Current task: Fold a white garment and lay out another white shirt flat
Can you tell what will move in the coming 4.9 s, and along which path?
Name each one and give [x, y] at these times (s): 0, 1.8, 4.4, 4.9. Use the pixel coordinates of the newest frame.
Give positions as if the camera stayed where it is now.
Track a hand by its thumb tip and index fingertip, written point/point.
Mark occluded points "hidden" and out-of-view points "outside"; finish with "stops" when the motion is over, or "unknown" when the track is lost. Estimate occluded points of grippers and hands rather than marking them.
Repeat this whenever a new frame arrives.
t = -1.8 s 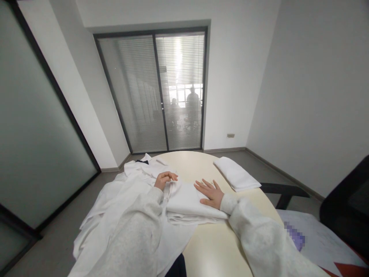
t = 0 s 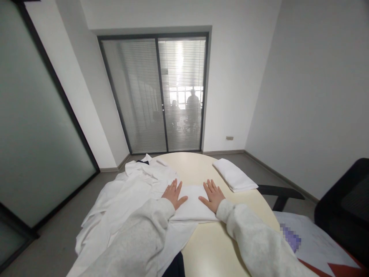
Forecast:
folded white garment: [193, 203] hidden [236, 172] [236, 172]
white collared shirt: [131, 196] [131, 196] [147, 213] [136, 213]
left hand: [187, 197]/[181, 182] [173, 176]/[173, 178] [162, 188]/[164, 178] [106, 184]/[104, 190]

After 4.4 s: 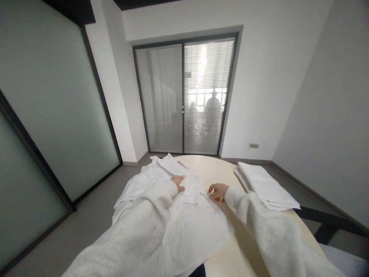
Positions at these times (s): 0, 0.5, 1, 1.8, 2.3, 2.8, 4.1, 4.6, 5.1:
white collared shirt: [176, 212] [161, 210] [161, 209] [199, 211] [197, 211] [198, 205] [200, 205] [201, 209] [205, 205]
left hand: [182, 190]/[185, 180] [134, 177]/[132, 182] [130, 173]/[127, 170] [174, 175]/[169, 169] unknown

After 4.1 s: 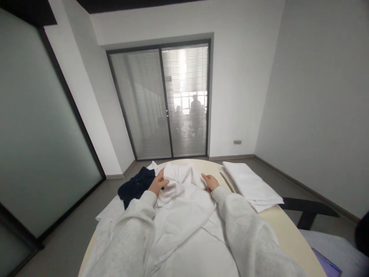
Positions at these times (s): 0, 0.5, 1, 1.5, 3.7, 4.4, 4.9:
white collared shirt: [186, 218] [186, 224] [189, 220] [187, 217] [185, 227] stops
left hand: [170, 182]/[171, 180] [172, 181]/[170, 189] [168, 172]/[168, 170] [167, 167]/[167, 166] [152, 200]/[148, 200] [151, 200]/[147, 199] [158, 182]/[151, 188]
right hand: [201, 174]/[203, 179] [205, 176]/[204, 176] [211, 163]/[208, 160] [200, 172]/[207, 161] outside/[161, 260] outside outside

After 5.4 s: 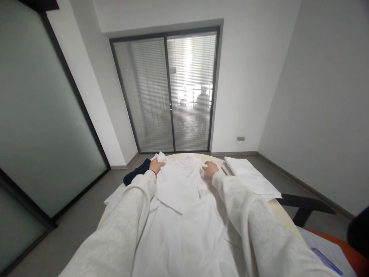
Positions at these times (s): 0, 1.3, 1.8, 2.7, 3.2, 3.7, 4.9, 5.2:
white collared shirt: [186, 212] [185, 209] [184, 209] [186, 210] [187, 211] [184, 214] [195, 208] [196, 206]
left hand: [164, 164]/[163, 160] [158, 166]/[155, 167] [154, 165]/[153, 161] [165, 174]/[163, 170] [178, 190]/[179, 180] [166, 198]/[167, 184] [207, 167]/[208, 170] [207, 165]/[208, 163]
right hand: [203, 167]/[205, 164] [216, 167]/[216, 166] [207, 170]/[208, 169] [219, 169]/[218, 166] [203, 181]/[204, 173] [200, 195]/[202, 184] [211, 194]/[211, 185] [211, 194]/[210, 185]

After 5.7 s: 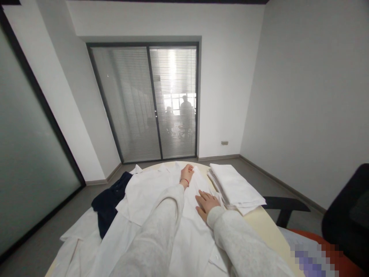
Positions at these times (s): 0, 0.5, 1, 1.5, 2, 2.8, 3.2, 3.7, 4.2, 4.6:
white collared shirt: [183, 219] [186, 219] [176, 230] [166, 235] [163, 240] [165, 242] [169, 245] [170, 250] [172, 241] [170, 237]
left hand: [192, 173]/[193, 169] [202, 182]/[202, 175] [167, 179]/[161, 174] [129, 187]/[126, 187] [132, 199]/[130, 195] [133, 243]/[127, 238] [150, 259]/[139, 262] outside [157, 200]/[157, 198] [154, 194]/[150, 189]
right hand: [198, 208]/[197, 196] [194, 204]/[203, 191] [193, 206]/[196, 192] [192, 209]/[191, 196] [170, 230]/[172, 219] [159, 197]/[160, 190] [164, 196]/[165, 192] [163, 197]/[165, 191] [166, 201]/[167, 189] [171, 203]/[168, 195]

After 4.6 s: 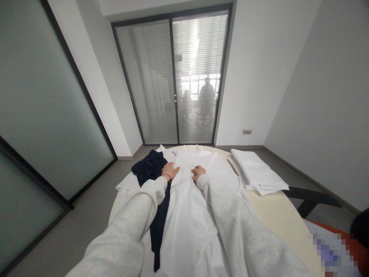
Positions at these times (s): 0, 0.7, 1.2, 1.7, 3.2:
white collared shirt: [193, 202] [193, 194] [194, 198] [196, 204] [201, 206]
left hand: [180, 168]/[175, 164] [178, 156]/[181, 151] [185, 173]/[183, 166] [184, 190]/[187, 180] [181, 188]/[181, 186]
right hand: [193, 177]/[190, 171] [192, 168]/[192, 161] [186, 183]/[185, 174] [191, 186]/[186, 178] [190, 257]/[187, 270]

